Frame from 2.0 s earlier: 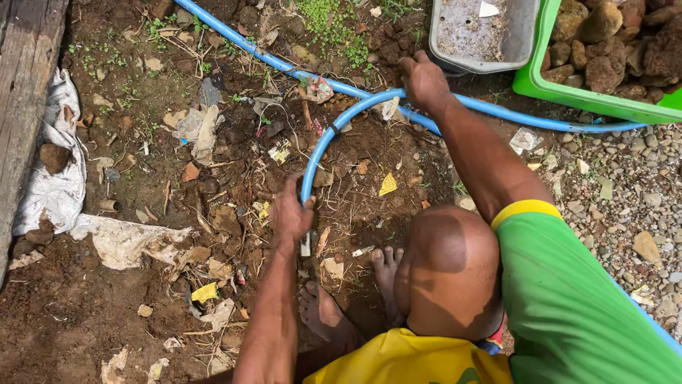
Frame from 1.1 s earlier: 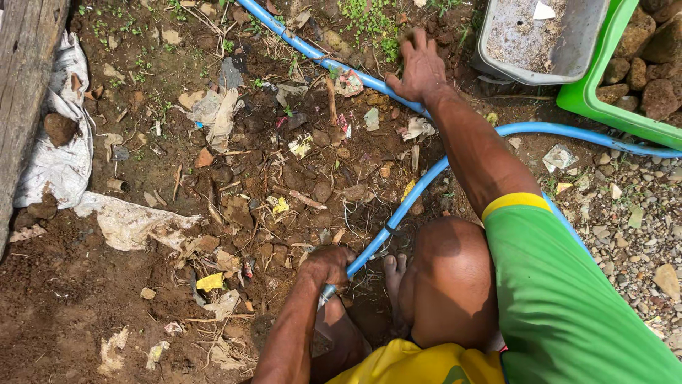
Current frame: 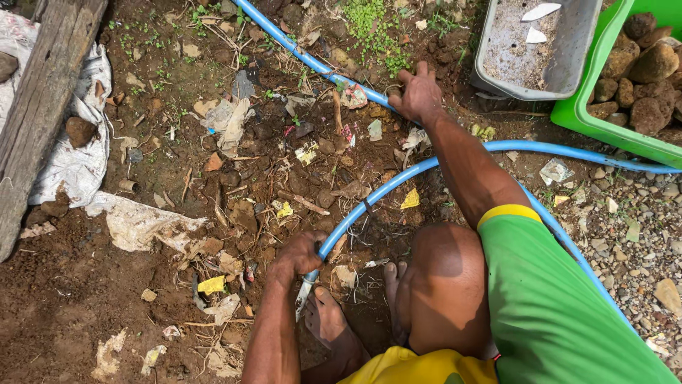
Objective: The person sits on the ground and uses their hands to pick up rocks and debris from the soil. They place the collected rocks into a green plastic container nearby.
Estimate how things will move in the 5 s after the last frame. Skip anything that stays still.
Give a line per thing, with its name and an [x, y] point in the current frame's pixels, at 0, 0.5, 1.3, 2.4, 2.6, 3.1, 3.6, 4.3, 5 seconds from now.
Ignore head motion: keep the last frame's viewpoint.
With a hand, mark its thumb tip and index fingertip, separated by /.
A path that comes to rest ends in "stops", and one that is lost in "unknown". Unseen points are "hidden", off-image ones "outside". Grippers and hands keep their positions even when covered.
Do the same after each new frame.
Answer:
blue hose: [428, 164] [424, 162] [384, 184] [510, 143] [491, 147] [451, 151] [471, 150] [501, 156] [490, 167]
earthworm: hidden hidden hidden hidden hidden [498, 111] [590, 124] hidden hidden
left hand: [319, 259]/[326, 236] [316, 259]/[324, 236] [305, 254]/[315, 241] [307, 232]/[312, 205] [310, 230]/[315, 202] [304, 227]/[310, 202] [308, 225]/[315, 199] [286, 223]/[301, 213] [291, 223]/[308, 219]
right hand: [393, 98]/[399, 76] [394, 86]/[411, 61] [395, 97]/[408, 83] outside [668, 109]/[681, 100] [512, 101]/[508, 94] [662, 70]/[674, 61] [580, 92]/[582, 86] [609, 111]/[642, 99]

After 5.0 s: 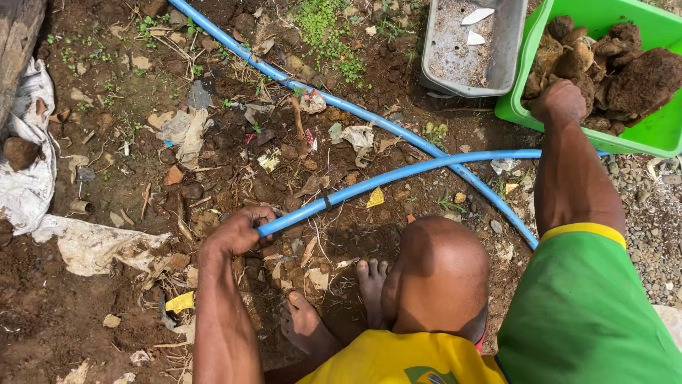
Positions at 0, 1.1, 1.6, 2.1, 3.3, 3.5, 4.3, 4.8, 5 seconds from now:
blue hose: [442, 161] [473, 191] [615, 162] [458, 176] [588, 193] stops
left hand: [257, 236]/[274, 230] [246, 235]/[268, 225] [280, 182]/[280, 161] [237, 185]/[233, 173] [378, 235]/[369, 187] [382, 241]/[366, 187] stops
right hand: [534, 106]/[558, 94] [415, 204]/[415, 194] [615, 174]/[605, 185] [613, 120]/[604, 116] [523, 183]/[522, 182] [555, 184]/[550, 183] [561, 209]/[554, 207] [559, 201]/[554, 203] [503, 145]/[507, 155]

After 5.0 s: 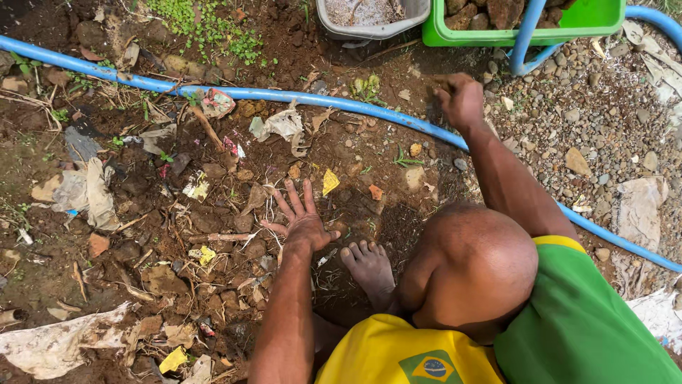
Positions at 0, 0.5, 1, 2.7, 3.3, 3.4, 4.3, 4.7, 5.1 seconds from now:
left hand: [342, 234]/[303, 179] [341, 235]/[302, 182] [338, 234]/[306, 178] [333, 232]/[309, 171] [319, 223]/[314, 168] [325, 224]/[314, 168] [335, 222]/[316, 162] [344, 220]/[314, 162] [337, 216]/[315, 157]
right hand: [439, 84]/[445, 95] [404, 79]/[406, 75] [364, 111]/[369, 121] outside [297, 106]/[289, 95] [248, 103]/[236, 65] [202, 100]/[206, 95] [188, 140]/[167, 99] [213, 93]/[201, 89]

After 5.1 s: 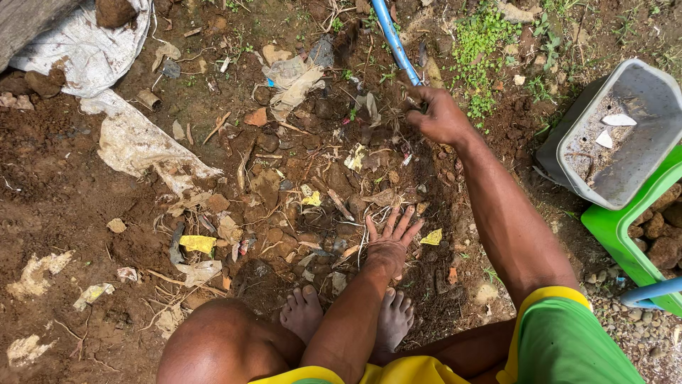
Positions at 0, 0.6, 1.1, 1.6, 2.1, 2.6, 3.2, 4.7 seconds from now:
short brown stick: hidden hidden [355, 143] [430, 105] stops
yellow-and-white wrapper: [355, 158] [355, 158] [367, 144] [380, 130] [357, 142] [423, 157] [373, 174] [414, 258]
left hand: [393, 271]/[421, 218] [396, 275]/[421, 217] [398, 273]/[423, 216] [399, 272]/[423, 216] [398, 271]/[421, 216] [390, 264]/[426, 219] [402, 279]/[422, 231] [394, 207]/[409, 165]
right hand: [416, 120]/[408, 109] [406, 120]/[388, 94] [386, 154]/[361, 129] [393, 137]/[373, 106] [374, 152]/[355, 127] [443, 168]/[430, 128] [374, 189]/[392, 141] [406, 264]/[446, 226]

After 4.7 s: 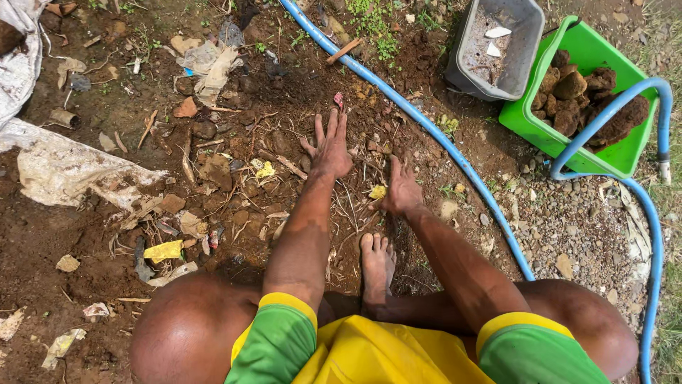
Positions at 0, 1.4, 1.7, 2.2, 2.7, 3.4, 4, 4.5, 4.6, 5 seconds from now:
pink wrapper: [339, 100] [351, 166] [338, 169] [309, 108] stops
yellow-and-white wrapper: [377, 192] [344, 196] [335, 203] [345, 162] [333, 214] [341, 174] [339, 193] [335, 190] [334, 194] [354, 144]
handful of twigs, roots and soil: [360, 183] [349, 183] [342, 187] [335, 146] [338, 200] [344, 161] [341, 181] [338, 178] [338, 183] [352, 138]
left hand: [342, 158]/[340, 114] [338, 175]/[335, 180] [334, 179]/[333, 190] [311, 138]/[326, 150] [331, 182]/[322, 176] [332, 150]/[338, 155] [326, 166]/[321, 174] [323, 171]/[312, 172] [327, 166]/[323, 167] [342, 119]/[351, 118]
right hand: [374, 205]/[393, 156] [356, 208]/[358, 168] [348, 211]/[349, 173] [350, 177]/[346, 136] [340, 229]/[343, 170] [323, 182]/[342, 146] [337, 207]/[347, 162] [331, 210]/[343, 170] [331, 209]/[342, 164] [338, 160]/[346, 104]

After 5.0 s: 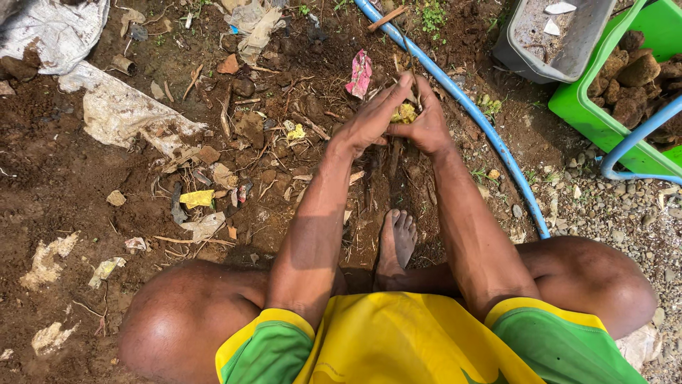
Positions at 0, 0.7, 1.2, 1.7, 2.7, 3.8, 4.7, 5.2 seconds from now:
pink wrapper: [359, 75] [359, 75] [359, 75] [359, 75] [361, 72] outside outside outside
yellow-and-white wrapper: [404, 113] [449, 80] outside hidden hidden hidden hidden hidden
handful of twigs, roots and soil: [403, 107] [422, 90] outside hidden hidden hidden hidden hidden
tattered beige plastic piece: [256, 28] [256, 28] [256, 28] [256, 28] [256, 28] [256, 28] outside outside
left hand: [397, 83]/[404, 87] [304, 66]/[309, 75] [347, 142]/[295, 94] [344, 142]/[298, 91] [350, 150]/[299, 105] [348, 142]/[304, 100] [351, 139]/[308, 98] [352, 141]/[309, 99]
right hand: [384, 129]/[402, 71] [422, 85]/[431, 67] outside outside [367, 85]/[373, 72] outside outside outside

